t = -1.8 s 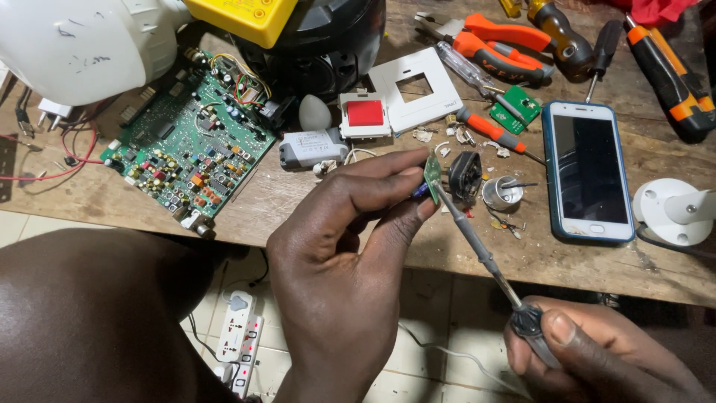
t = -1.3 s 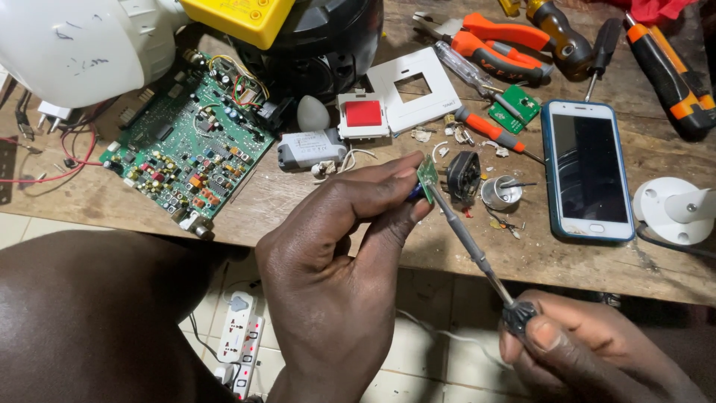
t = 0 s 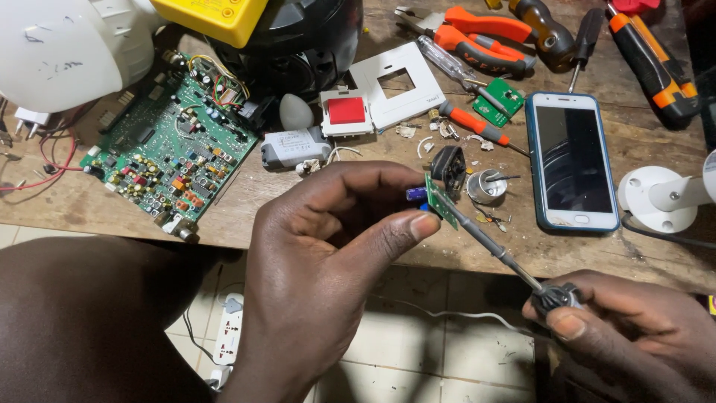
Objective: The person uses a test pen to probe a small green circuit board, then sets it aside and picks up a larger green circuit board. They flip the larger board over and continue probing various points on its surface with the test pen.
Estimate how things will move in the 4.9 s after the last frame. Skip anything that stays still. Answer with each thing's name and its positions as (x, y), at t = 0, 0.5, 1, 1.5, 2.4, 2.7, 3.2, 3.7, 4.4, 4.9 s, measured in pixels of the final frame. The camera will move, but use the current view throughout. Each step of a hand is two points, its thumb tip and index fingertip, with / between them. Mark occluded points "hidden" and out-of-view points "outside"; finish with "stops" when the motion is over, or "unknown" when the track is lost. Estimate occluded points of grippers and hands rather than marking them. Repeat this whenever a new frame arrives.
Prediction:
grey soldering iron (test pen): (545, 292) (545, 294) (542, 293) (535, 290) (528, 258) (548, 228) (528, 224) (518, 214) stops
small green circuit board with blue capacitor: (436, 200) (430, 198) (428, 199) (413, 198) (411, 195) (489, 258) (485, 261) (388, 148) stops
large white LED bulb: (65, 47) (65, 47) (65, 47) (65, 47) (65, 47) (65, 47) (65, 47) (65, 47) (55, 31) (67, 16)
left hand: (436, 220)/(419, 179) (427, 221)/(423, 177) (426, 217)/(424, 174) (417, 219)/(416, 179) (420, 215)/(409, 183) (482, 260)/(482, 252) (473, 247)/(482, 265) (260, 158)/(257, 170) (85, 79)/(36, 70) (110, 56)/outside
right hand: (551, 318)/(524, 324) (550, 317)/(521, 320) (550, 313)/(522, 325) (541, 316)/(519, 314) (526, 284)/(514, 290) (484, 291)/(520, 268) (493, 281)/(494, 262) (493, 258)/(473, 260) (493, 258)/(476, 262) (494, 251)/(480, 254)

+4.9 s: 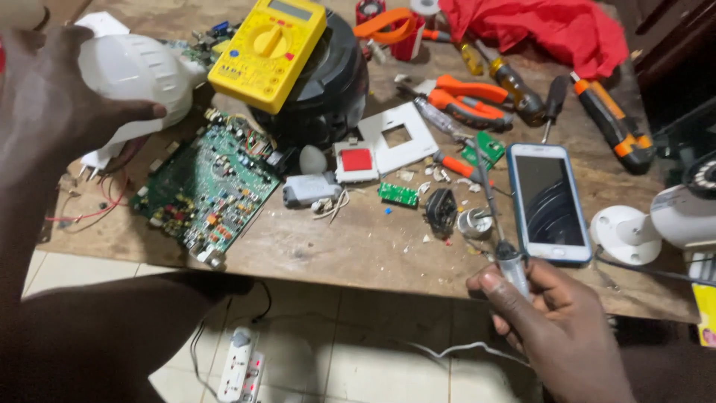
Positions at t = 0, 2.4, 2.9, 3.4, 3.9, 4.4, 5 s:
grey soldering iron (test pen): (503, 244) (535, 216) (540, 214) (513, 218) (501, 219) stops
large green circuit board: (210, 188) (210, 188) (210, 188) (210, 188) (210, 188) (220, 170) (215, 172)
right hand: (487, 277)/(475, 281) (512, 241)/(496, 253) (513, 239)/(494, 252) (492, 253)/(483, 257) stops

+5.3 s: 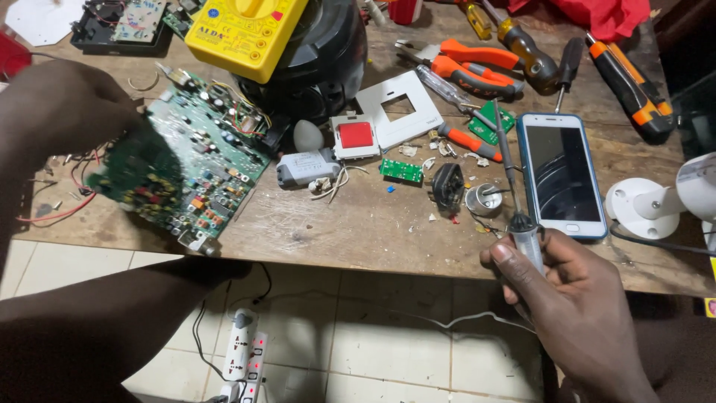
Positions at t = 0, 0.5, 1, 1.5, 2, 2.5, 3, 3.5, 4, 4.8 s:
grey soldering iron (test pen): (519, 216) (520, 216) (545, 211) (646, 212) (687, 234) outside (700, 234) (706, 226) (675, 259) (646, 269)
large green circuit board: (185, 166) (235, 194) (306, 233) (414, 293) (496, 361) (507, 343) (491, 340) (482, 337) (487, 336) (480, 332)
white faceplate with square hole: (398, 109) (398, 109) (398, 109) (398, 109) (398, 109) (390, 104) (344, 133) (344, 133) (346, 127) (189, 136)
white switch with red button: (356, 135) (356, 135) (356, 135) (356, 135) (346, 135) (335, 134) (221, 142) (133, 135) (57, 97) (57, 97)
grey LED driver box: (307, 167) (307, 167) (307, 167) (307, 167) (298, 167) (290, 166) (180, 190) (114, 187) (66, 218) (66, 218)
small frosted bulb cap: (308, 137) (308, 137) (308, 137) (308, 137) (302, 136) (297, 135) (191, 135) (116, 126) (87, 61) (87, 61)
small orange and grey screwdriver: (470, 142) (470, 142) (470, 142) (470, 142) (470, 142) (447, 146) (325, 168) (266, 150) (258, 144) (138, 119)
black electrical plug: (449, 186) (449, 186) (449, 186) (449, 186) (449, 186) (402, 180) (288, 188) (255, 170) (225, 154) (225, 154)
right hand: (499, 250)/(491, 251) (501, 251)/(492, 251) (530, 241)/(481, 258) (541, 300)/(584, 259) (599, 331)/(634, 299) (647, 310)/(601, 256) (625, 307)/(643, 286) (615, 306)/(644, 286) (617, 303)/(622, 285) (596, 292)/(540, 266)

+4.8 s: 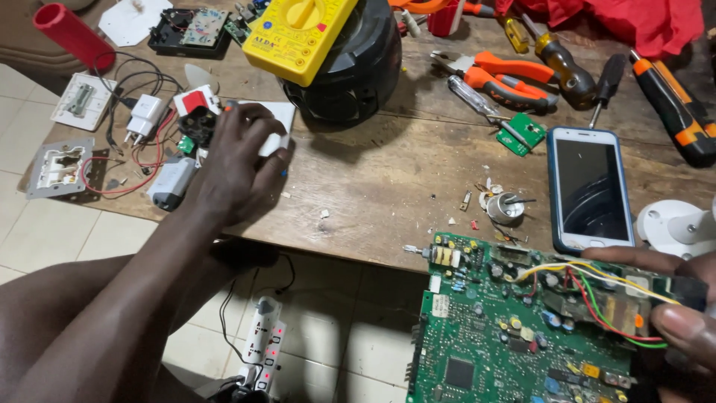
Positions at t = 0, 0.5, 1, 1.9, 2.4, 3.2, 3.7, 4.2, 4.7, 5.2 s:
grey soldering iron (test pen): outside (701, 289) outside outside outside outside outside outside outside outside
large green circuit board: (526, 338) (522, 321) (514, 321) (523, 321) (525, 319) (511, 314) (513, 315) (512, 313) (513, 310) (513, 327)
yellow multimeter: (300, 27) (300, 27) (300, 27) (300, 27) (300, 27) (308, 18) (296, 18) (295, 13) (246, 16) (219, 19)
round black device with orange strap: (345, 69) (345, 69) (345, 69) (345, 69) (345, 69) (342, 63) (335, 66) (335, 59) (296, 51) (270, 62)
white faceplate with square hole: (266, 125) (257, 123) (260, 122) (266, 120) (253, 108) (217, 113) stops
grey LED driver box: (171, 181) (171, 181) (152, 149) (179, 144) (184, 145) (175, 150) stops
small orange and grey screwdriver: (228, 107) (215, 139) (226, 110) hidden hidden hidden hidden hidden (207, 119) (207, 119)
black electrical plug: (198, 125) (200, 126) (192, 96) (185, 97) stops
left hand: (286, 152)/(282, 140) (274, 142)/(228, 100) (233, 115)/(216, 84) (278, 134)/(258, 110) (266, 130)/(255, 119) (338, 107)/(258, 25) (301, 107)/(282, 50) (378, 108)/(254, 57) (340, 90)/(223, 60) (319, 94)/(206, 88)
right hand: (661, 307)/(597, 277) (652, 287)/(657, 279) (640, 286)/(661, 285) (656, 289)/(684, 289) (656, 292)/(695, 293) (632, 286)/(668, 283) (627, 285)/(626, 253) (615, 285)/(621, 261) (612, 285)/(639, 272) (617, 298)/(621, 258)

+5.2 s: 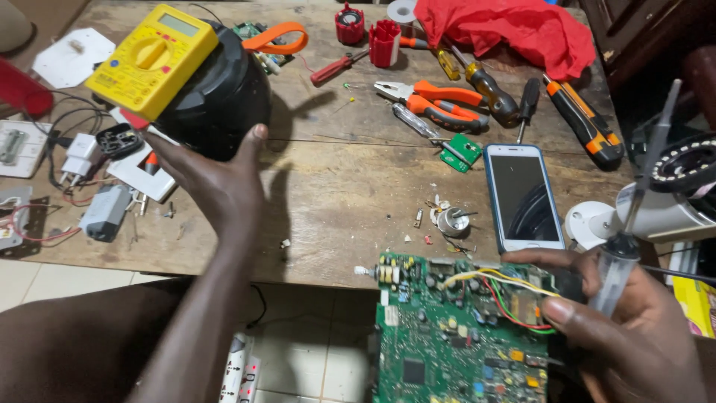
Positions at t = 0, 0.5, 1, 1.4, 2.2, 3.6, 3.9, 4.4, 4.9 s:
grey soldering iron (test pen): (624, 242) (684, 246) (674, 248) (655, 248) (614, 247) (563, 238) (564, 241) (551, 253) (539, 251)
large green circuit board: (464, 341) (502, 359) (496, 359) (487, 356) (464, 355) (416, 347) (402, 330) (352, 271) (333, 260)
silver bulb base with wires: (453, 222) (453, 222) (425, 200) (313, 155) (212, 175) (187, 176) stops
left hand: (262, 128)/(139, 131) (446, 247)/(448, 183) (424, 225)/(437, 197) (323, 164)/(323, 143) (219, 180)/(213, 157) (365, 280)/(364, 293) (362, 262)/(363, 261) (286, 204)/(284, 201) (264, 195)/(264, 184)
right hand: (549, 303)/(549, 264) (606, 326)/(621, 303) (596, 328)/(616, 308) (579, 328)/(623, 310) (539, 323)/(587, 311) (503, 302)/(530, 296) (506, 283)/(528, 295) (484, 287)/(514, 307) (489, 280)/(496, 281)

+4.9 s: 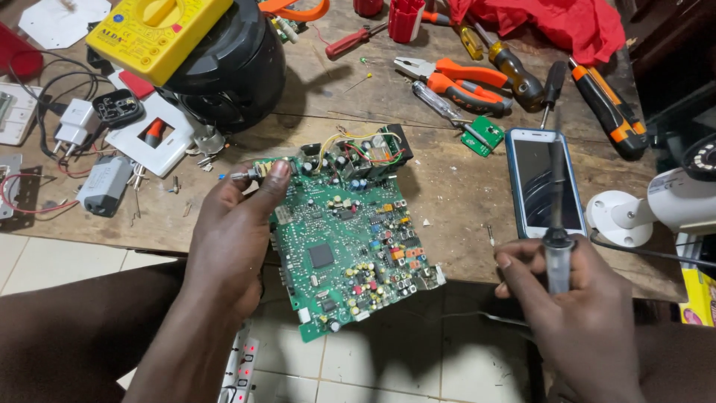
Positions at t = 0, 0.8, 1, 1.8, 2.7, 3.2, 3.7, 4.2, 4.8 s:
grey soldering iron (test pen): (557, 232) (592, 227) (656, 230) (678, 297) (663, 272) (636, 247) (610, 223) (548, 206) (568, 224)
large green circuit board: (350, 235) (439, 261) (473, 250) (512, 258) (503, 241) (517, 230) (453, 237) (416, 233) (418, 236)
left hand: (284, 165)/(281, 156) (358, 191)/(362, 196) (339, 170)/(354, 165) (319, 161)/(315, 141) (318, 189)/(270, 150) (450, 313)/(419, 229) (307, 201)/(294, 171) (334, 218)/(336, 214) (336, 201)/(325, 208)
right hand: (504, 259)/(511, 260) (508, 278)/(547, 272) (549, 269)/(581, 264) (601, 269)/(627, 262) (590, 263)/(641, 261) (603, 253)/(601, 240) (523, 251)/(564, 259) (492, 221)/(519, 238) (529, 234)/(541, 245)

